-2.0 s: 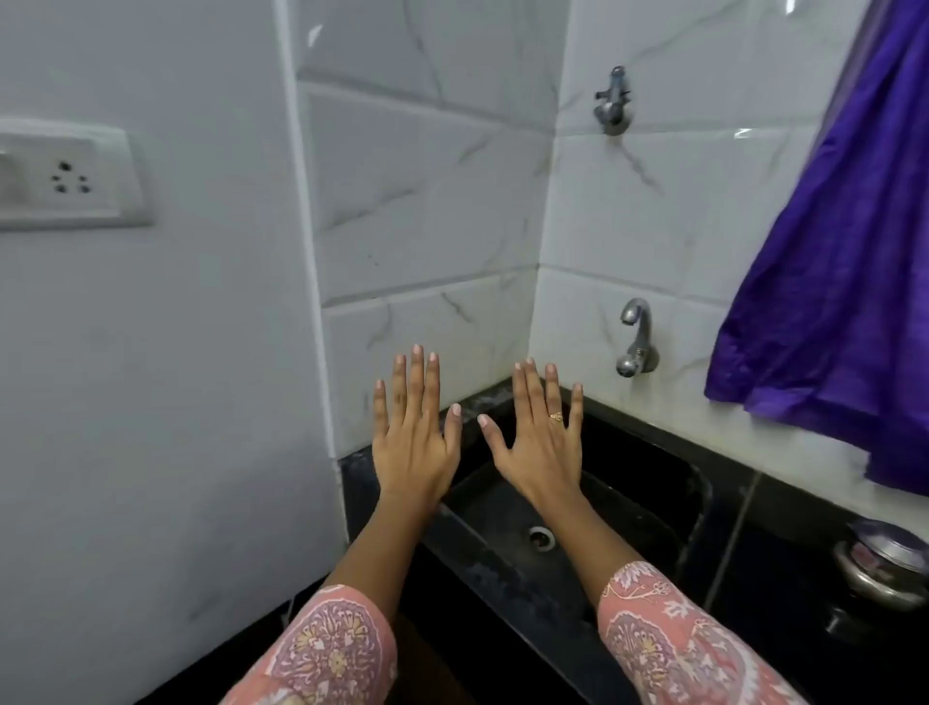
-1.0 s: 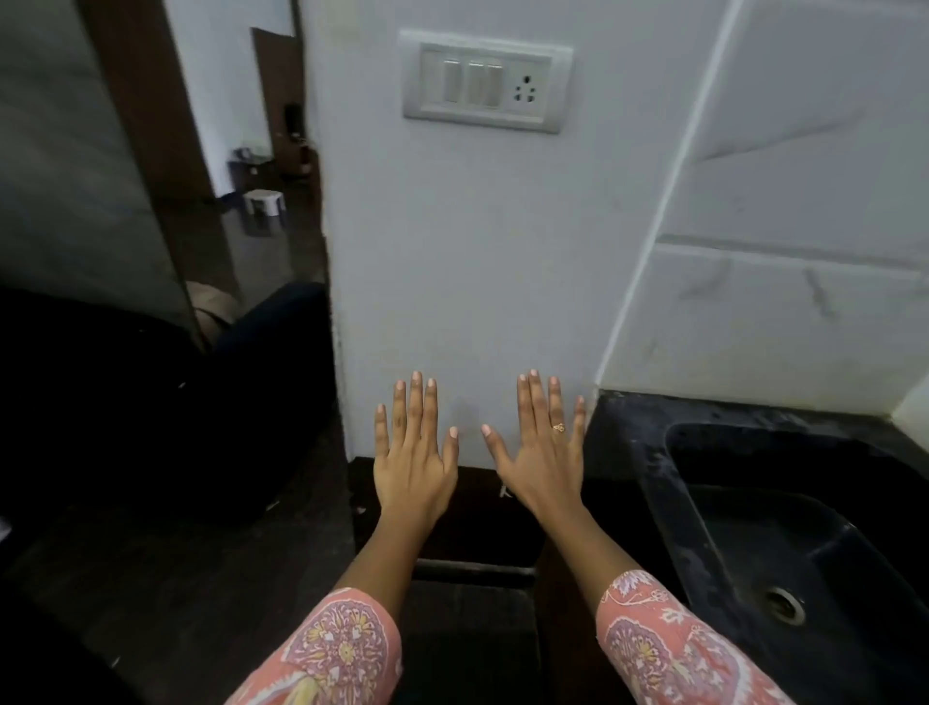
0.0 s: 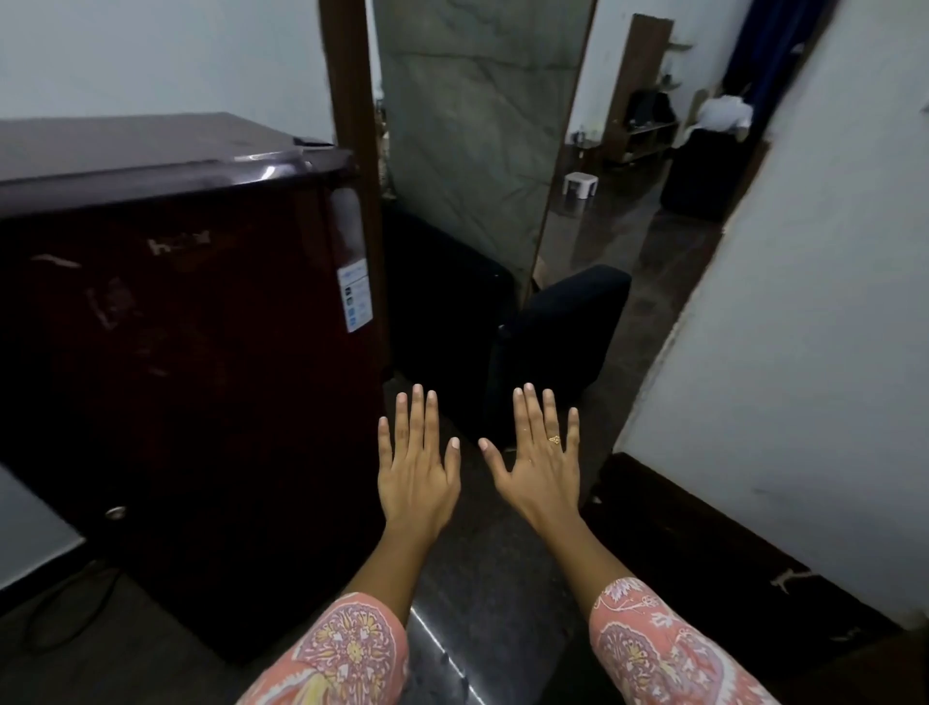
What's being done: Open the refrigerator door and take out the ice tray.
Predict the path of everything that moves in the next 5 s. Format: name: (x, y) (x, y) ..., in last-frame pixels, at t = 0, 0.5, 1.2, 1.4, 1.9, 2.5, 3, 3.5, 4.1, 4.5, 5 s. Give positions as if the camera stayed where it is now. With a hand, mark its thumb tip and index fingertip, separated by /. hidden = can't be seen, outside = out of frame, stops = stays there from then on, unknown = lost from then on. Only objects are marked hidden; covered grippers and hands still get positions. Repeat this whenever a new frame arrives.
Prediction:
maroon refrigerator door: (203, 385) (203, 385) (203, 385) (203, 385) (225, 349) (248, 382) (284, 414) (343, 412) (423, 395) (455, 393) (467, 388)
left hand: (448, 437)/(419, 394) (301, 436)/(264, 401) (30, 446)/outside outside outside outside (91, 480)/(33, 463) (352, 514)/(224, 477) (488, 497)/(449, 437) (503, 479)/(470, 415) (517, 471)/(494, 407)
right hand: (488, 434)/(526, 393) (340, 424)/(375, 381) (53, 419)/(96, 352) outside/(17, 352) outside (7, 454)/(36, 414) (170, 504)/(202, 417) (403, 489)/(435, 423) (516, 505)/(563, 430) (538, 478)/(616, 408) (554, 457)/(627, 396)

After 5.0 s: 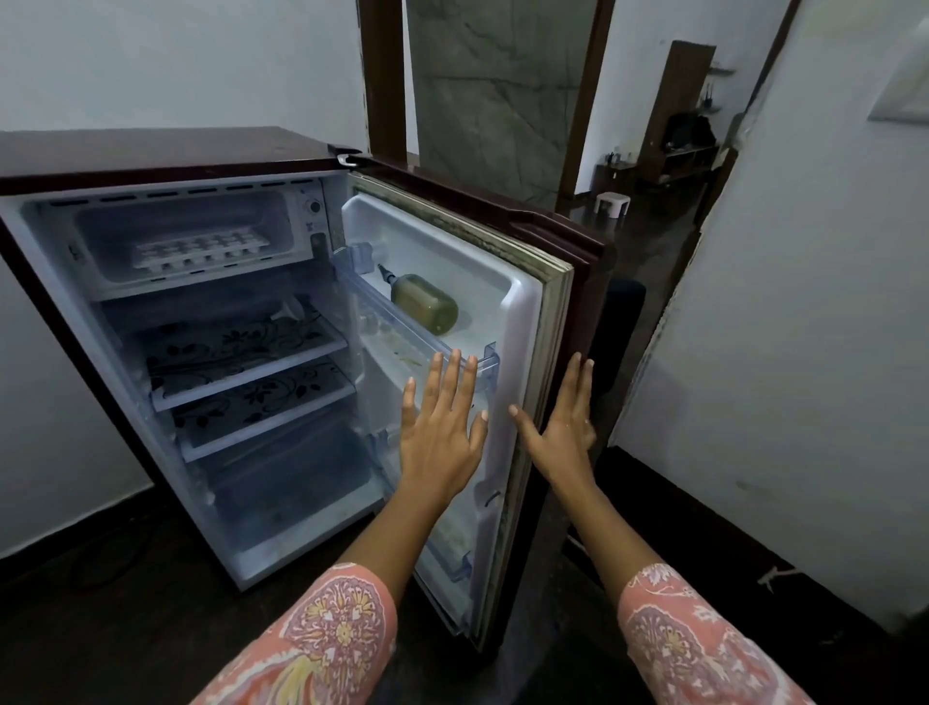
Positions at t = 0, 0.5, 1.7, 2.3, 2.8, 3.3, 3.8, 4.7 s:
white plastic ice tray: (200, 250) (200, 250) (200, 250) (200, 250) (196, 246) (200, 246) (197, 275) (255, 370)
left hand: (478, 409)/(462, 356) (346, 439)/(311, 404) (160, 341)/(125, 315) (180, 268)/(136, 245) (174, 255)/(124, 249) (161, 260)/(121, 254) (150, 293)/(117, 280) (198, 389)/(164, 356)
right hand: (511, 402)/(575, 353) (371, 445)/(388, 393) (185, 332)/(215, 301) (206, 258)/(237, 231) (229, 250)/(256, 230) (238, 255)/(260, 237) (240, 285)/(259, 269) (285, 400)/(344, 371)

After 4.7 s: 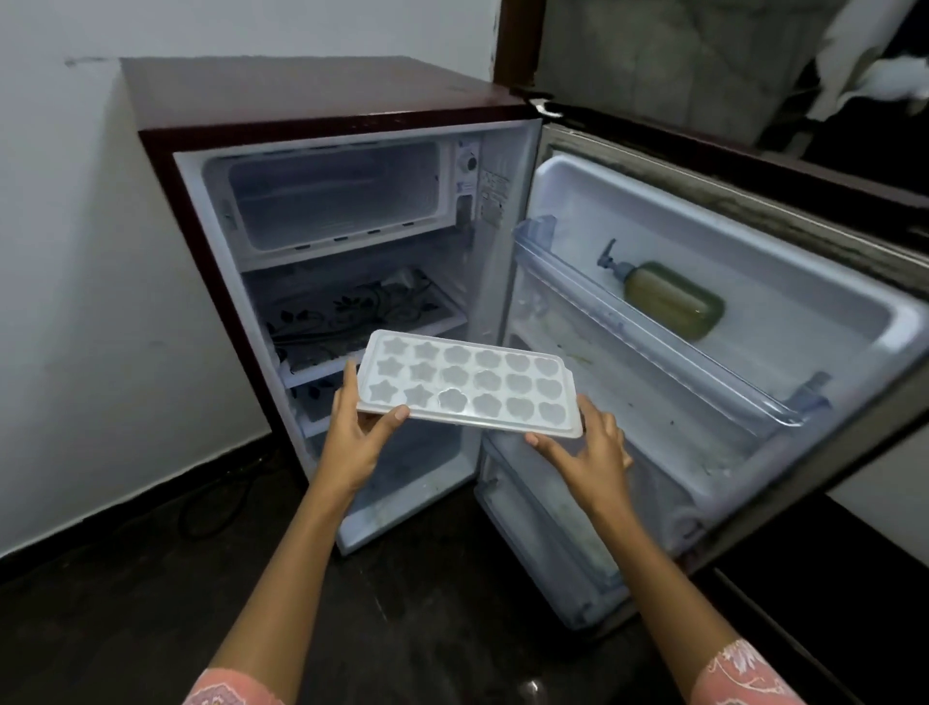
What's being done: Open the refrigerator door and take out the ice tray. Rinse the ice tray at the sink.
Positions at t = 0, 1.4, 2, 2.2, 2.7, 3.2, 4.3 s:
white plastic ice tray: (467, 382) outside outside outside hidden hidden hidden
left hand: (418, 408)/(362, 359) outside outside outside outside outside unknown
right hand: (527, 431)/(572, 389) outside unknown

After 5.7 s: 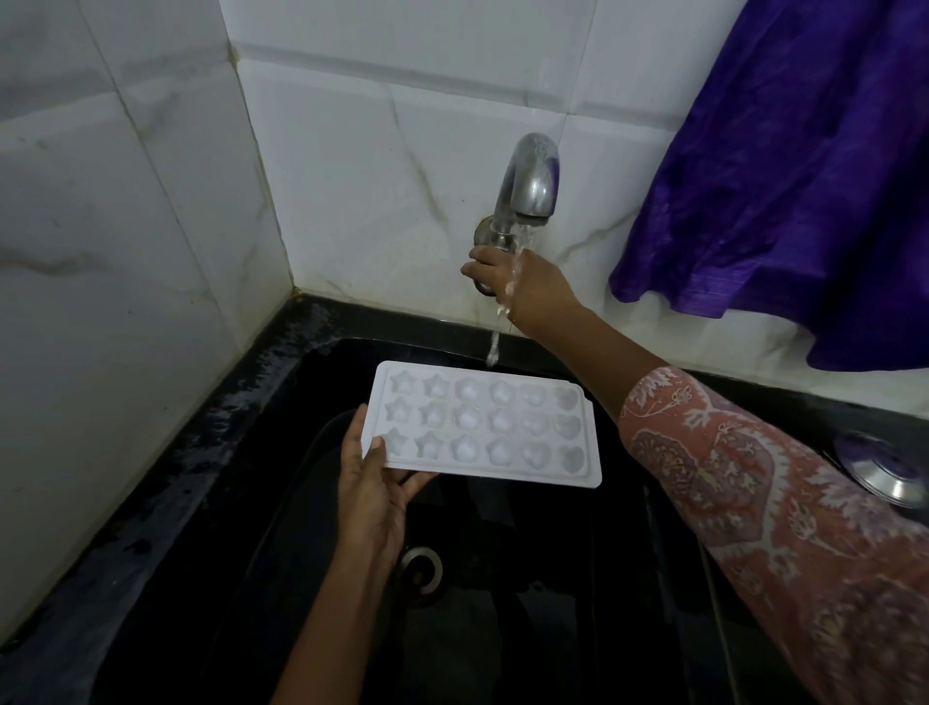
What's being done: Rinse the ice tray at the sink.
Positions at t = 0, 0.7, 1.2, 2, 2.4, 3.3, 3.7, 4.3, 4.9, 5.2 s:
white plastic ice tray: (482, 422) (455, 416) (436, 419) (480, 422) (449, 427) (427, 463) (468, 461) (552, 444) (497, 415) (428, 405)
left hand: (383, 433)/(371, 401) (365, 435)/(365, 406) (337, 442)/(352, 420) (427, 449)/(453, 448) (411, 453)/(431, 451) (333, 477)/(329, 466) (361, 472)/(369, 448) (445, 439)/(448, 412) (395, 411)/(409, 385) (326, 409)/(338, 383)
right hand: (497, 285)/(464, 253) (475, 411)/(499, 368) (495, 451)/(466, 426) (399, 431)/(421, 396) (453, 426)/(476, 369) (507, 446)/(484, 419) (569, 450)/(546, 429) (653, 450)/(628, 419) (590, 425)/(570, 394) (524, 409)/(504, 382)

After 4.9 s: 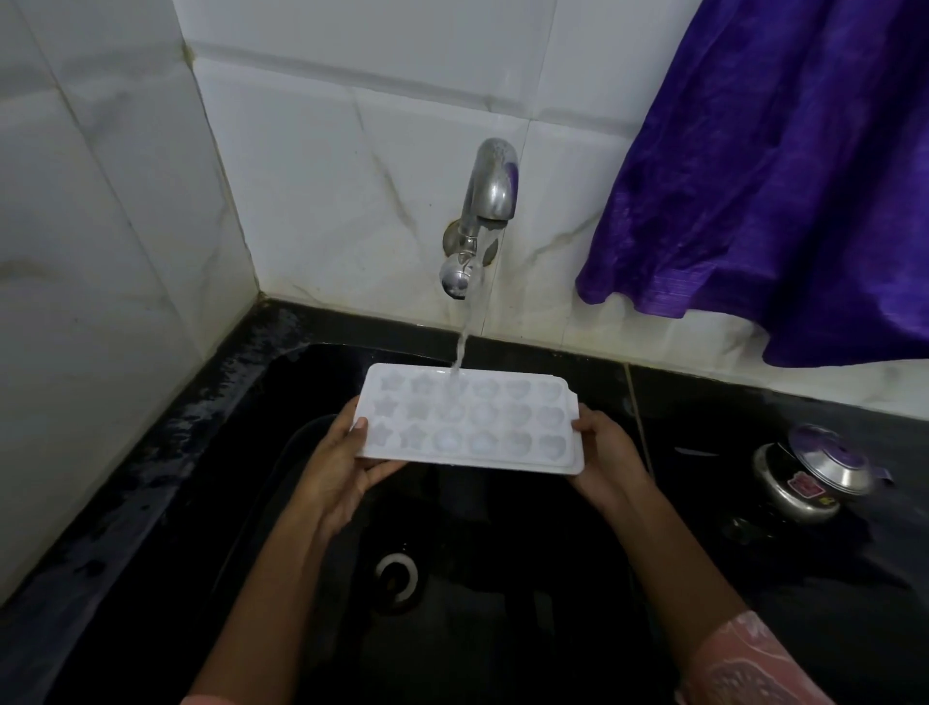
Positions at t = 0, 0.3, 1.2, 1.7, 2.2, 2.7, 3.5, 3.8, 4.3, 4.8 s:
white plastic ice tray: (467, 417) (398, 409) (474, 400) (412, 414) (358, 430) (377, 431) (422, 475) stops
left hand: (364, 415)/(378, 389) (292, 415)/(305, 389) (374, 400)/(392, 389) (297, 424)/(316, 411) (238, 445)/(262, 428) (257, 445)/(276, 426) (299, 469)/(322, 439) (298, 487)/(322, 453) (293, 482)/(317, 458) (292, 479)/(318, 454)
right hand: (558, 424)/(539, 394) (494, 410)/(474, 384) (571, 412)/(551, 386) (501, 334)/(525, 275) unknown

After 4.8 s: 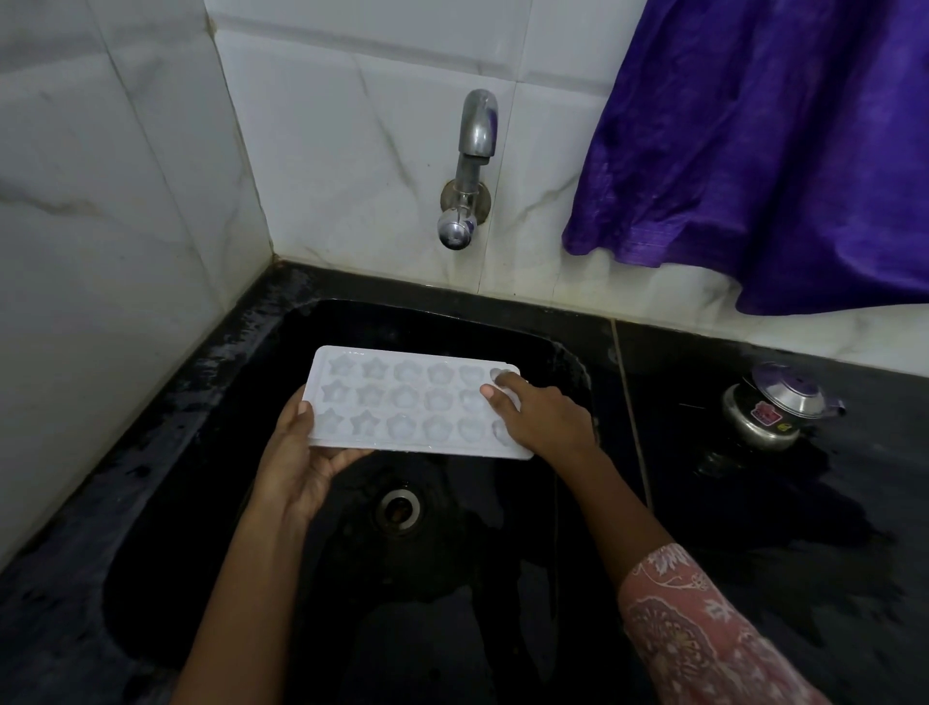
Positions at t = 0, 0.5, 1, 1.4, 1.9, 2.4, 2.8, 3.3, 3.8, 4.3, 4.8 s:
right hand: (487, 384)/(494, 372) (502, 378)/(506, 370) (505, 368)/(471, 357) (501, 374)/(458, 360) (500, 373)/(460, 361) (484, 366)/(448, 347) (473, 375)/(434, 361) (474, 377)/(434, 360) (451, 367)/(416, 347) (443, 370)/(404, 354) (442, 370)/(404, 354)

